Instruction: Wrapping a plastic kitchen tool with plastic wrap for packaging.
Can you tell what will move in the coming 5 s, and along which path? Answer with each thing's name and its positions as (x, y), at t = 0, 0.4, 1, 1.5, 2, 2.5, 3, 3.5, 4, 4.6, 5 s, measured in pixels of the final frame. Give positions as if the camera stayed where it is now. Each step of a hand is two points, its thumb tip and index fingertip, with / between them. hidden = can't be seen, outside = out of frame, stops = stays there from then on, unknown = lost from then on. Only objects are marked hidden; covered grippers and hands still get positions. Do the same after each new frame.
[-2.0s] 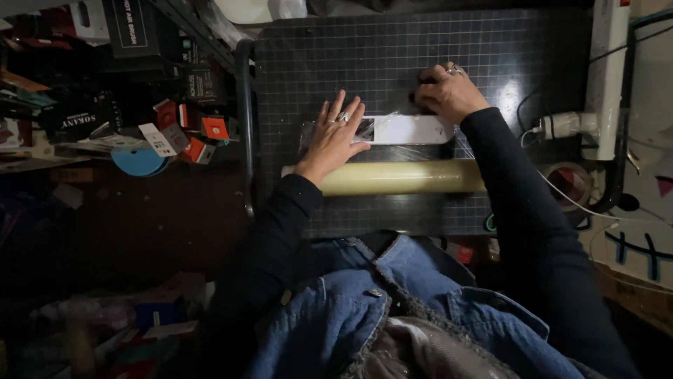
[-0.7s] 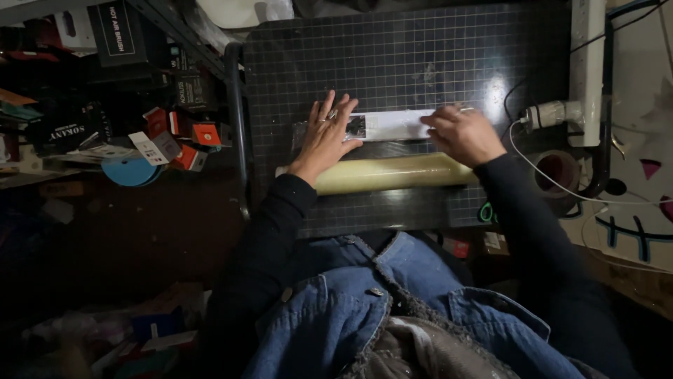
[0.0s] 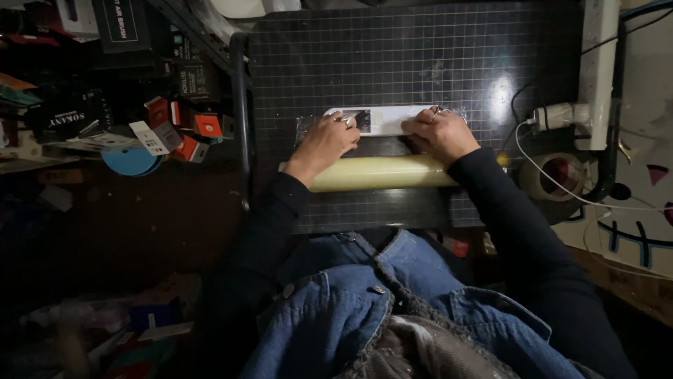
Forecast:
white oblong plastic kitchen tool: (385, 120) (384, 120) (382, 118) (383, 118) (385, 119) (385, 119) (387, 119) (383, 130) (382, 135) (384, 151) (383, 163)
left hand: (359, 148)/(353, 139) (347, 139)/(345, 125) (322, 129)/(320, 131) (322, 140)/(318, 137) (319, 149)/(314, 146) (346, 127)/(343, 101) (341, 135)/(342, 105) (339, 148)/(339, 115) (334, 153)/(330, 126) (329, 152)/(333, 141) (334, 191)/(351, 152)
right hand: (409, 136)/(404, 129) (411, 137)/(412, 133) (413, 133)/(404, 112) (410, 132)/(408, 128) (410, 132)/(407, 126) (413, 134)/(409, 131) (413, 134)/(421, 86) (413, 148)/(425, 111) (417, 149)/(431, 123) (429, 161)/(425, 142) (424, 178)/(407, 163)

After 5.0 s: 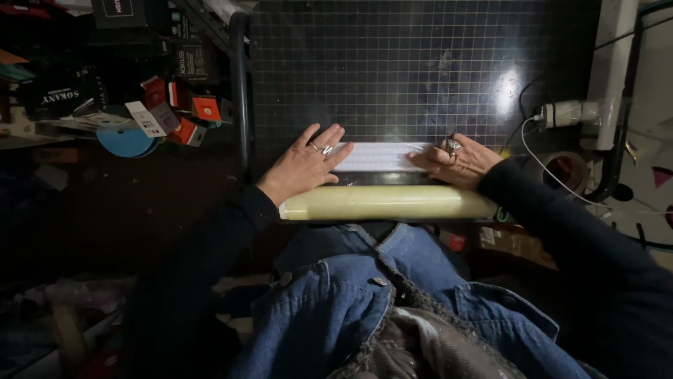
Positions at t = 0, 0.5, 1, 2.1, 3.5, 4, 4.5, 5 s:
white oblong plastic kitchen tool: (385, 157) (387, 151) (389, 108) (386, 113) (382, 149) (384, 118) (382, 111) (380, 113)
left hand: (334, 183)/(353, 145) (336, 169)/(343, 133) (332, 123)/(339, 86) (346, 125)/(340, 96) (349, 166)/(349, 134) (345, 133)/(348, 102) (369, 121)/(359, 76) (358, 128)/(350, 80)
right hand: (426, 174)/(409, 157) (433, 171)/(438, 134) (430, 133)/(439, 94) (427, 134)/(441, 98) (414, 168)/(408, 129) (416, 139)/(415, 106) (402, 135)/(387, 104) (403, 139)/(388, 104)

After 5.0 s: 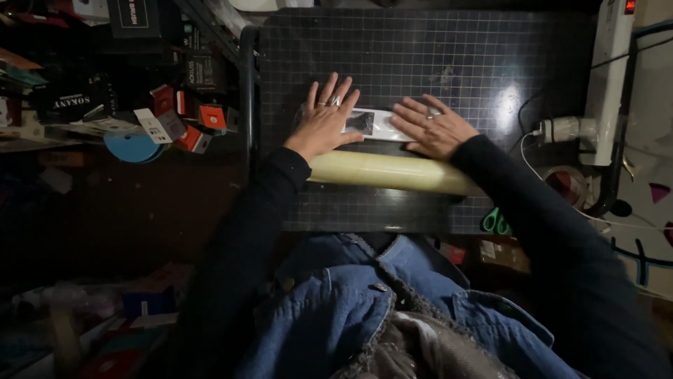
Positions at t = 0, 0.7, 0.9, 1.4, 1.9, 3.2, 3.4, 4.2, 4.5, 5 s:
white oblong plastic kitchen tool: (384, 125) (384, 122) (384, 122) (385, 118) (385, 93) (389, 97) stops
yellowish roll of plastic wrap: (383, 172) (379, 171) (378, 172) (378, 193) (359, 174) (356, 174) (356, 174) (349, 180) stops
green-handled scissors: (495, 217) (495, 217) (495, 217) hidden hidden (506, 204) (505, 203) (480, 214) (476, 199) (470, 183)
left hand: (362, 140)/(355, 93) (388, 194)/(391, 152) (385, 196)/(389, 154) (378, 209)/(388, 174) (350, 190)/(378, 160) (374, 150)/(379, 102) (377, 153)/(381, 101) (391, 218)/(425, 185) stops
right hand: (406, 151)/(392, 117) (409, 146)/(407, 108) (396, 145)/(396, 102) (395, 142)/(397, 104) (396, 121)/(404, 83) (489, 227)/(501, 217) (490, 225)/(505, 203) (482, 233)/(477, 228) (477, 216)/(468, 212) (476, 202)/(471, 196)

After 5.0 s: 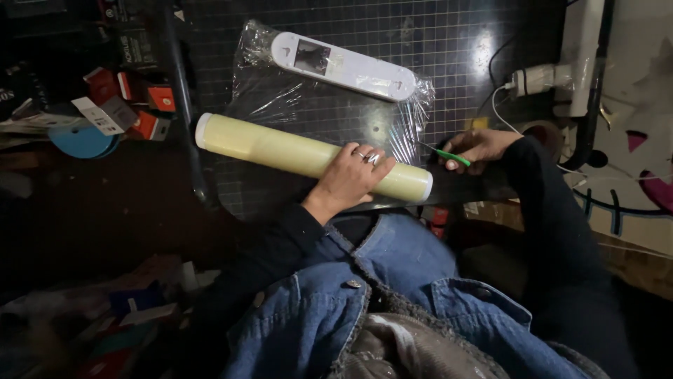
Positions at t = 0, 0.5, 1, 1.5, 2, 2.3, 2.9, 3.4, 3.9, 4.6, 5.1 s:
yellowish roll of plastic wrap: (313, 158) (314, 158) (314, 158) (314, 157) (308, 157) (315, 155) (325, 154) (316, 158) (311, 157) (347, 133) (517, 28)
green-handled scissors: (440, 153) (435, 146) (418, 137) (403, 130) (375, 122) (352, 114) (301, 97) (212, 72) (456, 85) (483, 134) hidden
left hand: (363, 194)/(392, 156) (365, 194)/(390, 156) (367, 193)/(392, 155) (365, 193)/(392, 155) (380, 168)/(388, 159) (379, 167)/(390, 158) (377, 176)/(396, 152) (383, 167)/(395, 145) (333, 148)/(337, 140) (366, 138)/(371, 141) (500, 65)/(510, 63)
right hand: (449, 169)/(445, 162) (444, 162)/(442, 155) (432, 154)/(430, 145) (413, 145)/(412, 138) (389, 133)/(389, 128) (365, 125)/(374, 125) (316, 105)/(316, 97) (226, 93)/(240, 89) (447, 101)/(468, 96) (401, 206)/(414, 162) (446, 141)/(497, 90)

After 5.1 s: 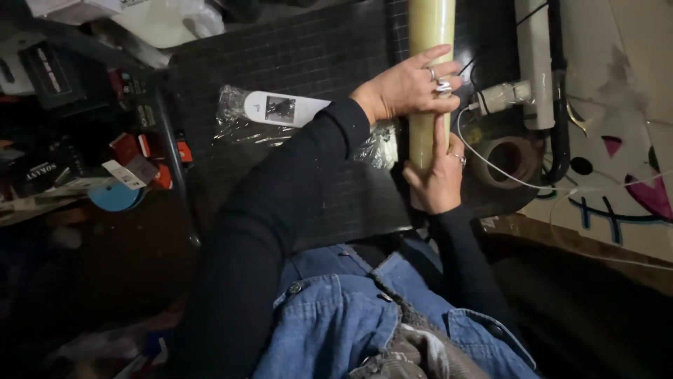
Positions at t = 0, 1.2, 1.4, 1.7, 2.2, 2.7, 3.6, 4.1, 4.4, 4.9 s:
left hand: (442, 96)/(449, 94) (261, 140)/(263, 139) (270, 139)/(264, 137) (267, 132)/(266, 138) (265, 127)/(259, 120) (265, 121)/(264, 123) (253, 105)/(251, 104) (299, 124)/(297, 108) (291, 109)/(289, 91) (291, 123)/(284, 101)
right hand: (409, 170)/(443, 120) (332, 132)/(320, 97) (333, 137)/(324, 122) (344, 159)/(351, 157) (346, 148)/(345, 141) (304, 153)/(310, 141) (313, 109)/(320, 107) (314, 93)/(314, 89) (334, 79)/(326, 71) (340, 134)/(352, 134)

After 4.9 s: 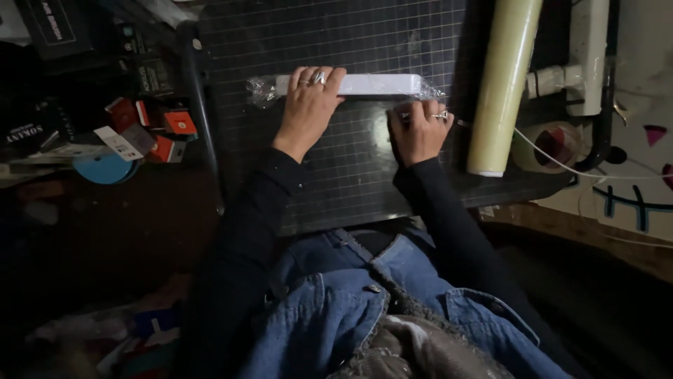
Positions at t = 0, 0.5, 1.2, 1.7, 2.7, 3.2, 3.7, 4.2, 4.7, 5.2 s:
white oblong plastic kitchen tool: (350, 84) (345, 111) (345, 114) (343, 115) (361, 168) (362, 156) (348, 166) (428, 67) (380, 106) (391, 165)
left hand: (342, 95)/(341, 70) (331, 127)/(337, 98) (338, 127)/(332, 98) (335, 131)/(315, 110) (349, 191)/(331, 162) (350, 179)/(328, 154) (350, 179)/(338, 151) (382, 183)/(378, 165) (384, 192)/(376, 171) (381, 189)/(376, 149)
right hand: (391, 111)/(405, 111) (430, 110)/(434, 96) (346, 124)/(359, 88) (452, 89)/(454, 58) (392, 121)/(391, 124) (401, 150)/(412, 114) (377, 191)/(355, 151) (406, 122)/(402, 89) (365, 173)/(370, 140) (372, 196)/(372, 143)

